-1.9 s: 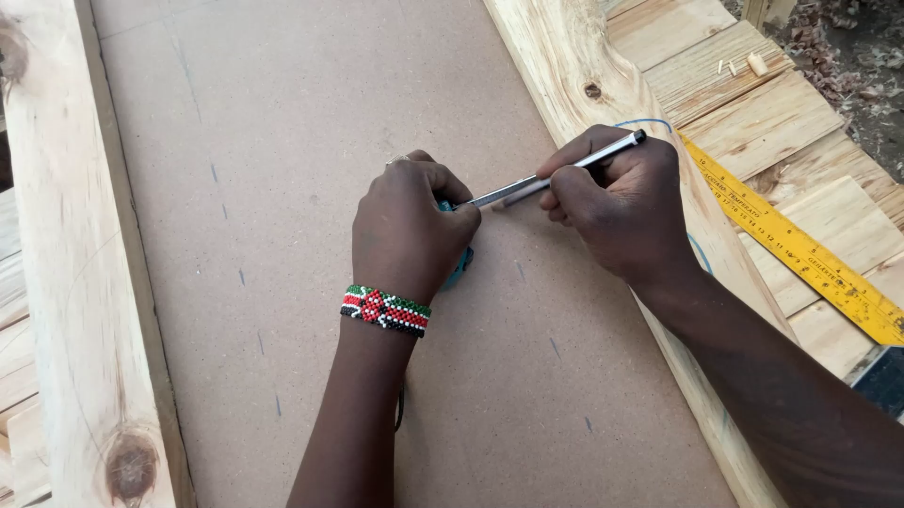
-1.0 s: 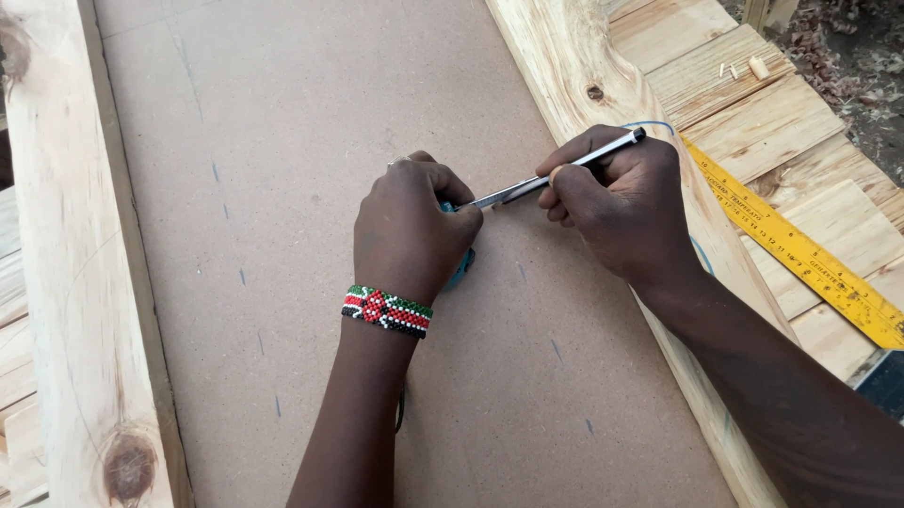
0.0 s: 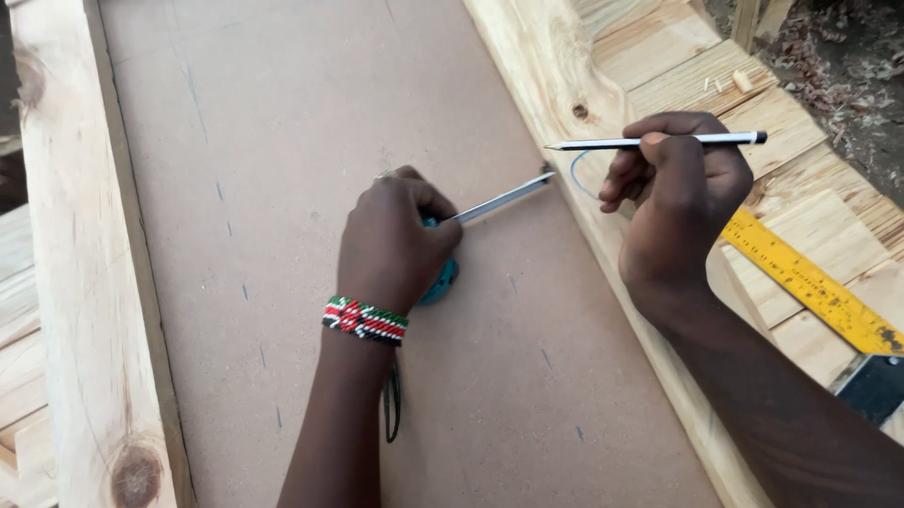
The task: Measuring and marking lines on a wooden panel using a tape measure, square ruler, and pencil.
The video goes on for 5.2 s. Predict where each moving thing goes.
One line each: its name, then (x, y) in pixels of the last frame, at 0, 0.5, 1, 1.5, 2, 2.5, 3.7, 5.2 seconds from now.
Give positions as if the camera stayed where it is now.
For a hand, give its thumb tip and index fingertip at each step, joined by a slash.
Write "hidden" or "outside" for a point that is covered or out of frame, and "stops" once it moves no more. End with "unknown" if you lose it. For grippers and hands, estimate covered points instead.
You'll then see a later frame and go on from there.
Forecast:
teal tape measure: (436, 265) (397, 242) (406, 226) (410, 227) (419, 220) (418, 223) (406, 222) (410, 220)
black and white striped pencil: (657, 141) (627, 141) (582, 152) (543, 164) (531, 137) (550, 128) (528, 145) (526, 145)
left hand: (443, 226)/(454, 232) (423, 197)/(426, 194) (428, 189)/(437, 179) (428, 187)/(439, 176) (427, 181)/(441, 179) (419, 172)/(436, 175) (423, 178)/(434, 165) (426, 176)/(435, 165)
right hand: (652, 145)/(632, 139) (613, 135)/(596, 141) (567, 158)/(555, 150) (537, 176)/(516, 162) (529, 141)/(511, 139) (541, 133)/(523, 133) (522, 156)/(502, 149) (525, 157)/(505, 151)

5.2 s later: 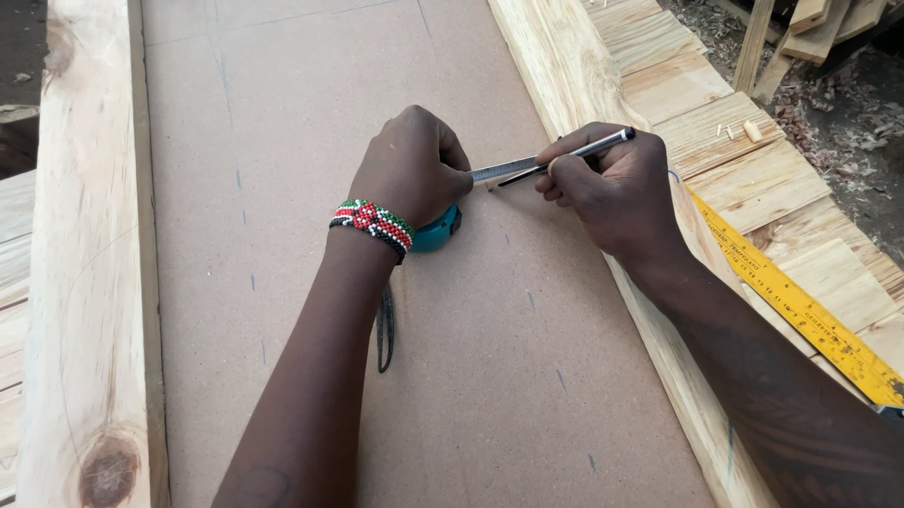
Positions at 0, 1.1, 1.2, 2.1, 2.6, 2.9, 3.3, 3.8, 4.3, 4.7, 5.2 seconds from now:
teal tape measure: (435, 223) (443, 215) (439, 198) (379, 61) (410, 57) (417, 82) (422, 121) (423, 125) (425, 155) (436, 156) (442, 158)
black and white striped pencil: (562, 159) (607, 145) (602, 144) (599, 138) (620, 119) (580, 52) (567, 47) (528, 60) (601, 31) (585, 49) (539, 84)
left hand: (457, 181)/(467, 172) (451, 162)/(458, 159) (440, 141)/(449, 143) (397, 56)/(395, 49) (418, 46)/(426, 52) (419, 72)/(430, 73) (437, 83)/(443, 84) (432, 87)/(440, 92) (444, 118)/(443, 125) (448, 120)/(452, 125) (453, 117)/(459, 119)
right hand: (560, 170)/(540, 163) (603, 145)/(587, 146) (599, 142)/(583, 144) (591, 139)/(579, 143) (618, 117)/(604, 117) (573, 47)/(559, 62) (556, 42)/(546, 53) (534, 58)/(513, 62) (610, 21)/(591, 39) (585, 45)/(560, 57) (541, 87)/(521, 83)

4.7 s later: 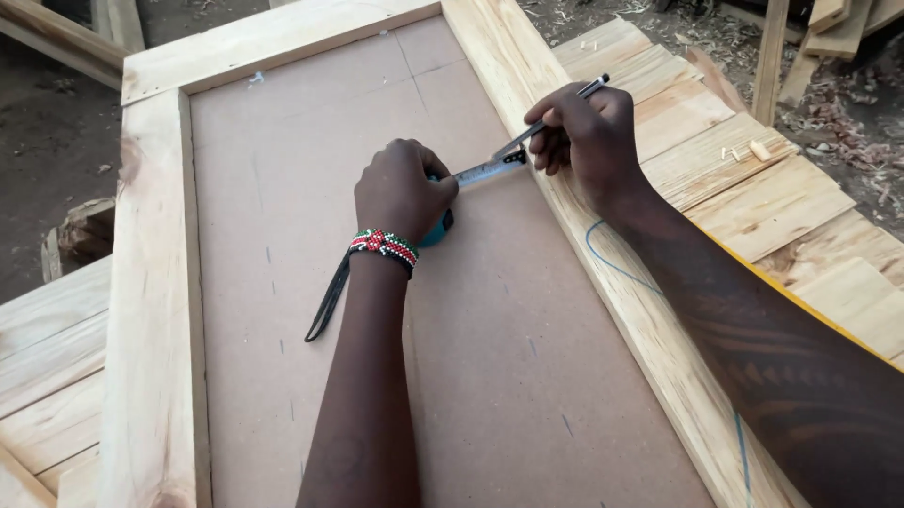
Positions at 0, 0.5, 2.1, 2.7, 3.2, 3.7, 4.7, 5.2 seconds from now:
teal tape measure: (434, 219) (438, 221) (438, 220) (437, 218) hidden hidden (402, 119) (417, 129)
black and white striped pencil: (549, 119) (515, 150) (516, 152) (524, 145) (540, 132) (495, 130) (556, 89) (510, 103)
right hand: (548, 115)/(528, 127) (516, 152)/(499, 150) (509, 145)/(499, 161) (519, 133)/(511, 149) (529, 127)/(527, 149) (497, 131)/(492, 132) (555, 87)/(548, 92) (515, 96)/(503, 98)

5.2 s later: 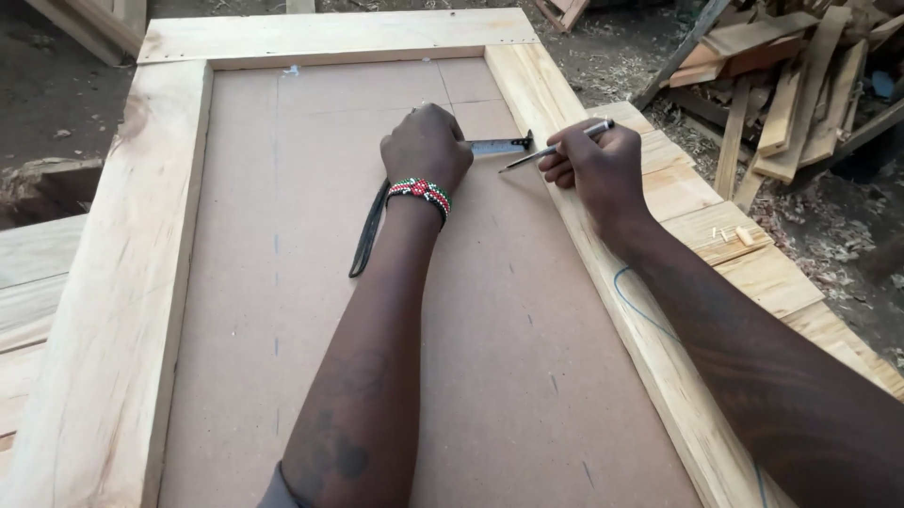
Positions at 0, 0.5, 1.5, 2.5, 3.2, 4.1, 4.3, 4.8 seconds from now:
black and white striped pencil: (557, 147) (529, 131) (536, 130) (530, 133) (529, 136) (531, 135) (528, 134) (574, 115)
right hand: (563, 141)/(550, 141) (541, 126)/(530, 126) (544, 129)/(532, 126) (534, 134)/(523, 129) (534, 135)/(521, 130) (538, 132)/(525, 135) (537, 132)/(524, 133) (581, 107)/(571, 116)

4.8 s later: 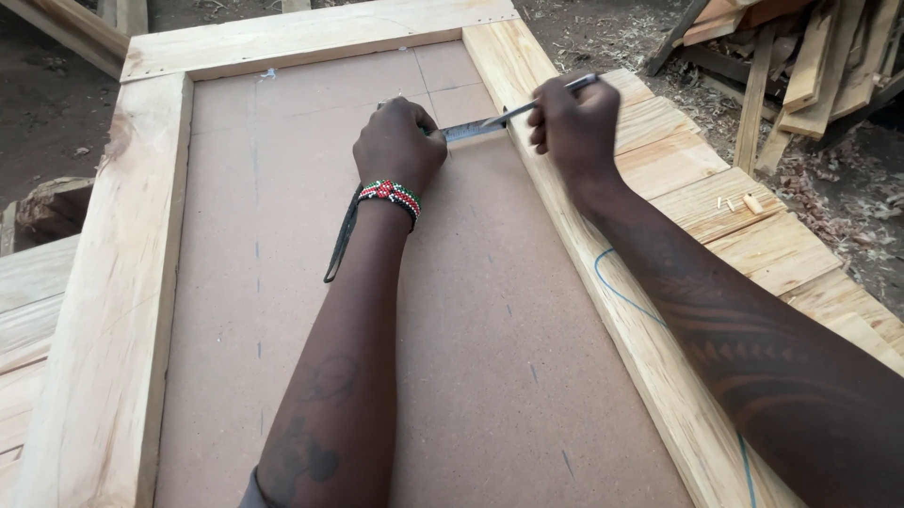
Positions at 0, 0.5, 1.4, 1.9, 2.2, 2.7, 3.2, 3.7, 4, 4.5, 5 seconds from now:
teal tape measure: (424, 143) (402, 120) (417, 116) (416, 105) stops
black and white striped pencil: (540, 102) (567, 92) (542, 106) (484, 84) (482, 86) (482, 91) (483, 89) (482, 91) (485, 91) (550, 57) (516, 75)
left hand: (425, 139)/(437, 139) (415, 115)/(420, 114) (414, 107)/(420, 103) (405, 108)/(422, 107) (408, 106)/(422, 103) (409, 103)/(423, 101) (412, 103)/(420, 97) (410, 102)/(420, 97) (411, 104)/(421, 99) (404, 105)/(423, 104) (403, 95)/(420, 99)
right hand: (546, 92)/(536, 103) (578, 85)/(568, 106) (560, 80)/(547, 98) (493, 76)/(487, 81) (490, 81)/(483, 85) (487, 81)/(480, 89) (491, 82)/(481, 90) (489, 82)/(482, 90) (487, 80)/(484, 88) (563, 39)/(556, 57) (523, 58)/(516, 73)

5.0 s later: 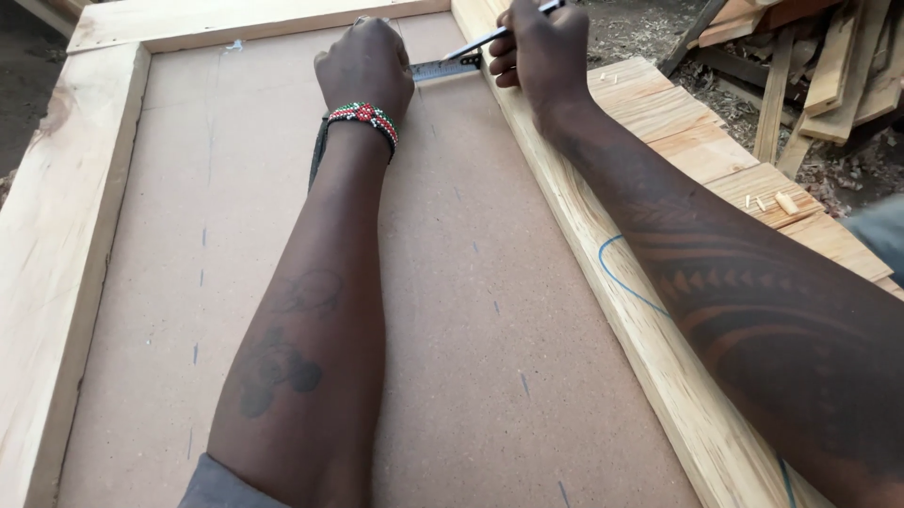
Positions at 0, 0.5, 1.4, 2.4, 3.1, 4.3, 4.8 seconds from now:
teal tape measure: (397, 76) (394, 75) (396, 72) (396, 74) (381, 76) (428, 402) (374, 440)
black and white striped pencil: (503, 31) (487, 38) (466, 48) (469, 50) (477, 43) (511, 20) (513, 55)
left hand: (383, 68)/(403, 72) (381, 68)/(402, 72) (385, 66)/(404, 70) (384, 70)/(405, 71) (386, 75)/(386, 63) (459, 353)/(439, 312) (412, 394)/(407, 367)
right hand: (511, 11)/(503, 29) (490, 25)/(489, 44) (471, 38)/(463, 46) (474, 35)/(469, 53) (419, 34)/(413, 44) (499, 49)/(480, 28) (497, 67)/(509, 58)

